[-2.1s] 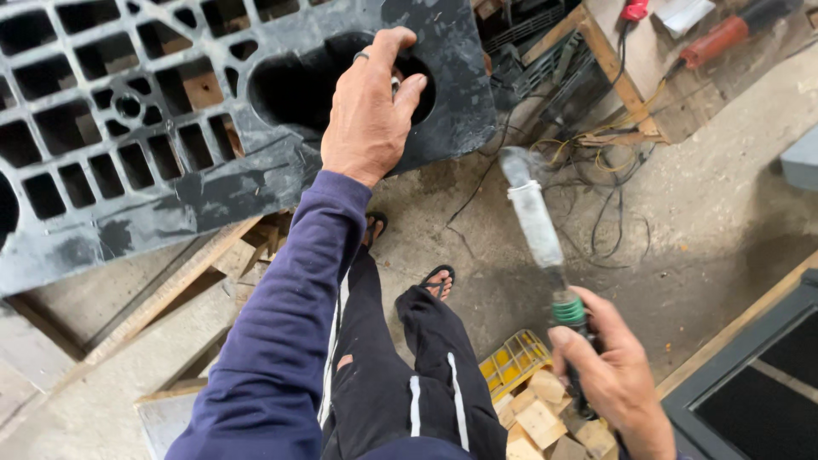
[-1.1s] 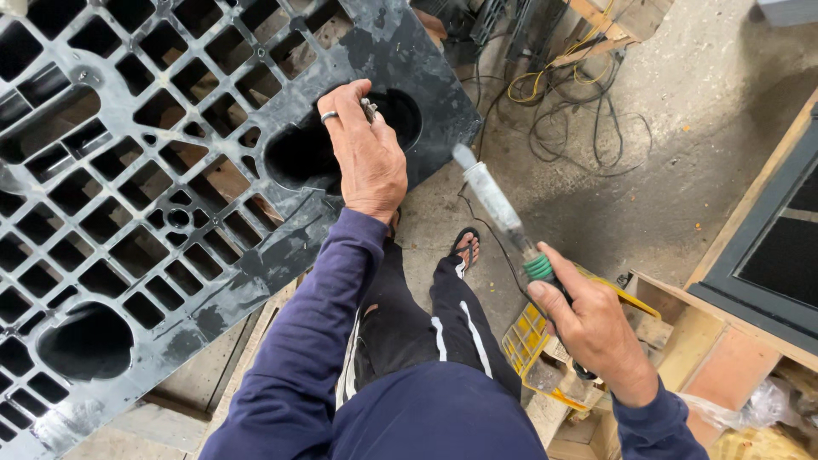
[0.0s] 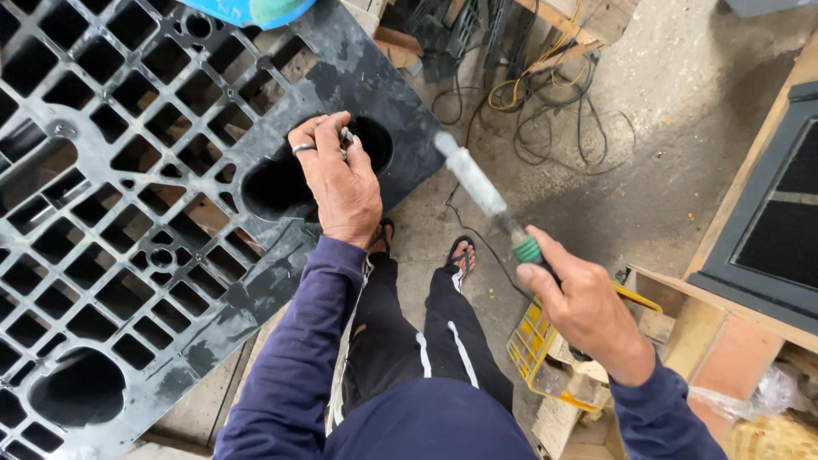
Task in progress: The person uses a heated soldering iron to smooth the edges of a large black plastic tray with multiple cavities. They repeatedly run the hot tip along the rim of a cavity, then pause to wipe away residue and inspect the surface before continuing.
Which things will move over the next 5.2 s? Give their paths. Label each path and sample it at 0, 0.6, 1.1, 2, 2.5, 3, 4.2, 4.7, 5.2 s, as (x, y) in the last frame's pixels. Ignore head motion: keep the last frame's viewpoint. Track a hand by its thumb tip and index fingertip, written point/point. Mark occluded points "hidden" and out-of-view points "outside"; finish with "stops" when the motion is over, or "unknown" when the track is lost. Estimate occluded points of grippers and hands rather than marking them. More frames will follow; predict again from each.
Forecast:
green-handled soldering iron: (511, 230) (512, 242) (516, 232) (530, 241) (524, 244) (522, 231) (529, 255) (519, 265) (508, 259)
small grey crumpled rag: (345, 138) (349, 147) (348, 144) (348, 144) (353, 148) (371, 150) hidden hidden hidden
left hand: (355, 149)/(344, 120) (358, 148)/(347, 122) (359, 146)/(347, 121) (358, 146)/(345, 123) (361, 162)/(348, 122) (375, 158)/(371, 125) (452, 124)/(448, 106) (437, 143)/(438, 122) (459, 168)/(457, 159)
right hand: (525, 277)/(529, 237) (531, 276)/(533, 239) (535, 272)/(534, 236) (548, 277)/(544, 239) (539, 278)/(539, 244) (536, 276)/(540, 244) (533, 295)/(528, 265) (520, 307)/(517, 279) (509, 300)/(501, 276)

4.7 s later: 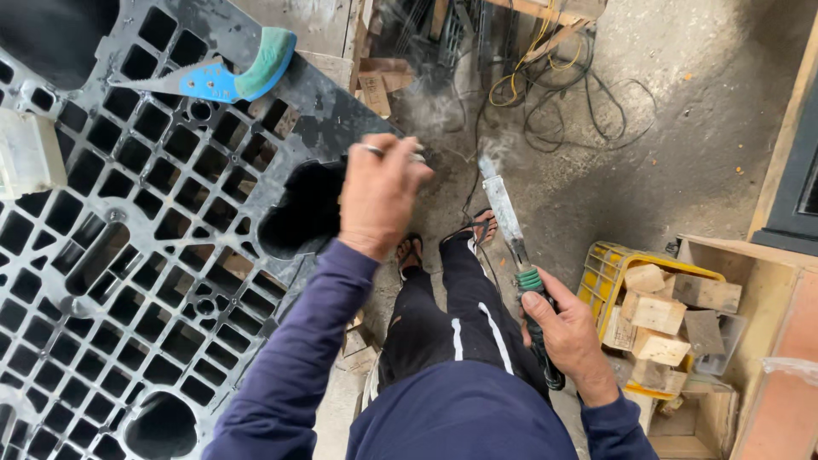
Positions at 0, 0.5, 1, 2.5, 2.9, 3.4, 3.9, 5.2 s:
green-handled soldering iron: (521, 258) (508, 255) (482, 267) (478, 255) (503, 226) (526, 206) (527, 201) (532, 182)
left hand: (410, 163)/(406, 144) (439, 179)/(434, 173) (429, 174)/(421, 173) (379, 165)/(371, 152) (377, 163)/(367, 151) (367, 164)/(354, 153) (364, 166)/(351, 157) (362, 166)/(348, 157)
right hand: (528, 299)/(523, 272) (514, 294)/(506, 272) (491, 304)/(473, 285) (497, 283)/(477, 281) (533, 242)/(507, 249) (555, 231)/(532, 214) (558, 233)/(543, 201) (564, 210)/(546, 178)

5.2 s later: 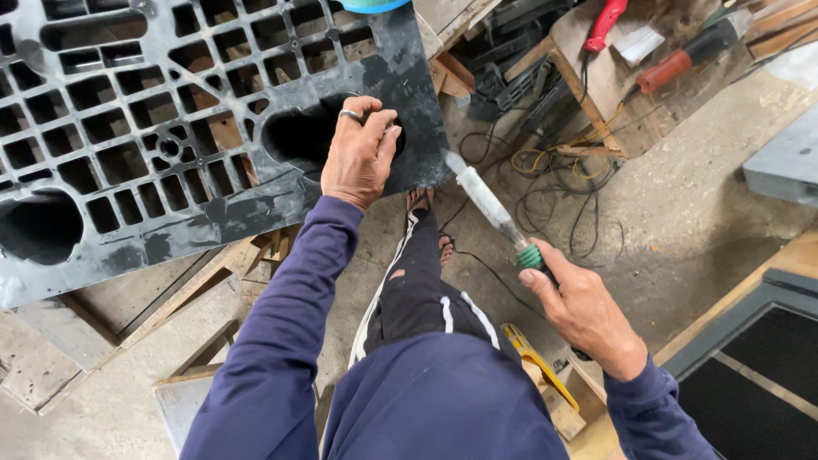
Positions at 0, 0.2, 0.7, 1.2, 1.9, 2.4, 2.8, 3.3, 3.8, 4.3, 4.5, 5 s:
green-handled soldering iron: (516, 240) (521, 242) (551, 177) (623, 141) (558, 109) (571, 4) outside outside outside outside outside outside
small grey crumpled rag: hidden hidden (399, 126) hidden hidden (407, 134) (500, 44) outside outside outside outside outside
left hand: (397, 131)/(392, 115) (395, 128)/(390, 110) (407, 142)/(396, 112) (489, 158)/(482, 141) (436, 179)/(428, 179) (376, 118)/(393, 108) (516, 33)/(504, 26) outside outside outside outside outside
right hand: (525, 277)/(528, 244) (531, 273)/(536, 240) (566, 221)/(559, 193) (647, 168)/(626, 148) (600, 129)/(578, 103) (613, 75)/(600, 67) outside outside outside outside outside outside

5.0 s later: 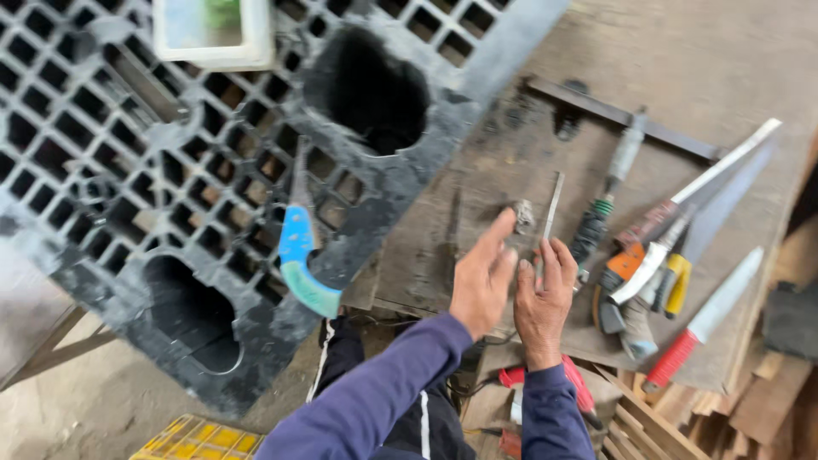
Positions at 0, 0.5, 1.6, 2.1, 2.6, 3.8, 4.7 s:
small grey crumpled rag: (521, 216) (516, 196) (632, 13) (632, 13) (632, 13) (632, 13) hidden
clear plastic tub with green contents: (215, 26) (215, 26) (356, 37) (661, 15) outside outside hidden
blue-handled small saw: (298, 239) (298, 239) (298, 239) (298, 239) (298, 239) (280, 229) (557, 294)
left hand: (508, 256)/(505, 219) (183, 47)/(194, 63) (293, 110)/(305, 103) (517, 63)/(492, 35) (518, 66)/(501, 29) (344, 234)/(342, 215) (524, 345)/(538, 319)
right hand: (524, 265)/(543, 241) (503, 187)/(510, 173) (376, 94)/(382, 79) (645, 75)/(632, 82) (677, 22)/(659, 35) (343, 288)/(351, 258) (514, 326)/(538, 320)

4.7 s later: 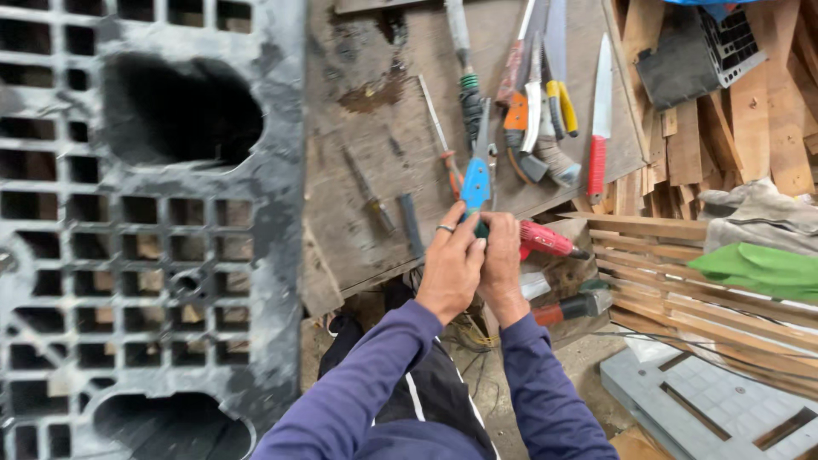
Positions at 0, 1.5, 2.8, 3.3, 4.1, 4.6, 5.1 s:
blue-handled small saw: (477, 183) outside hidden hidden hidden hidden hidden
left hand: (480, 242)/(477, 214) outside outside outside outside outside outside
right hand: (465, 234)/(479, 215) outside outside outside outside outside outside

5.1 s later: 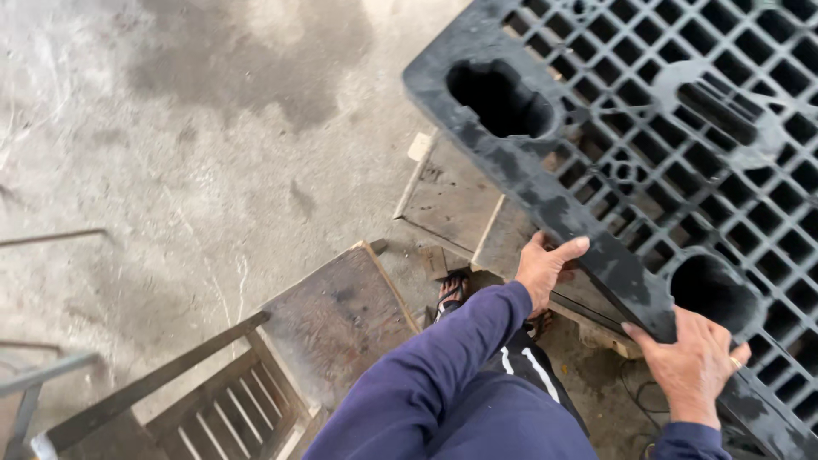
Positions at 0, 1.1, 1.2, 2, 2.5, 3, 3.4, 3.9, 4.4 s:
left hand: (580, 243)/(566, 232) (435, 98)/(431, 103) (437, 101)/(414, 101) (542, 219)/(532, 209) (552, 210)/(555, 209) (549, 219)/(552, 219) (543, 219)/(540, 220) (532, 194)/(530, 186) (528, 191)/(523, 194)
right hand: (626, 329)/(673, 317) (626, 327)/(678, 325) (625, 326)/(677, 320) (621, 319)/(668, 300) (628, 340)/(673, 319) (624, 325)/(668, 303) (615, 305)/(676, 277) (539, 224)/(545, 187) (534, 227)/(542, 183)

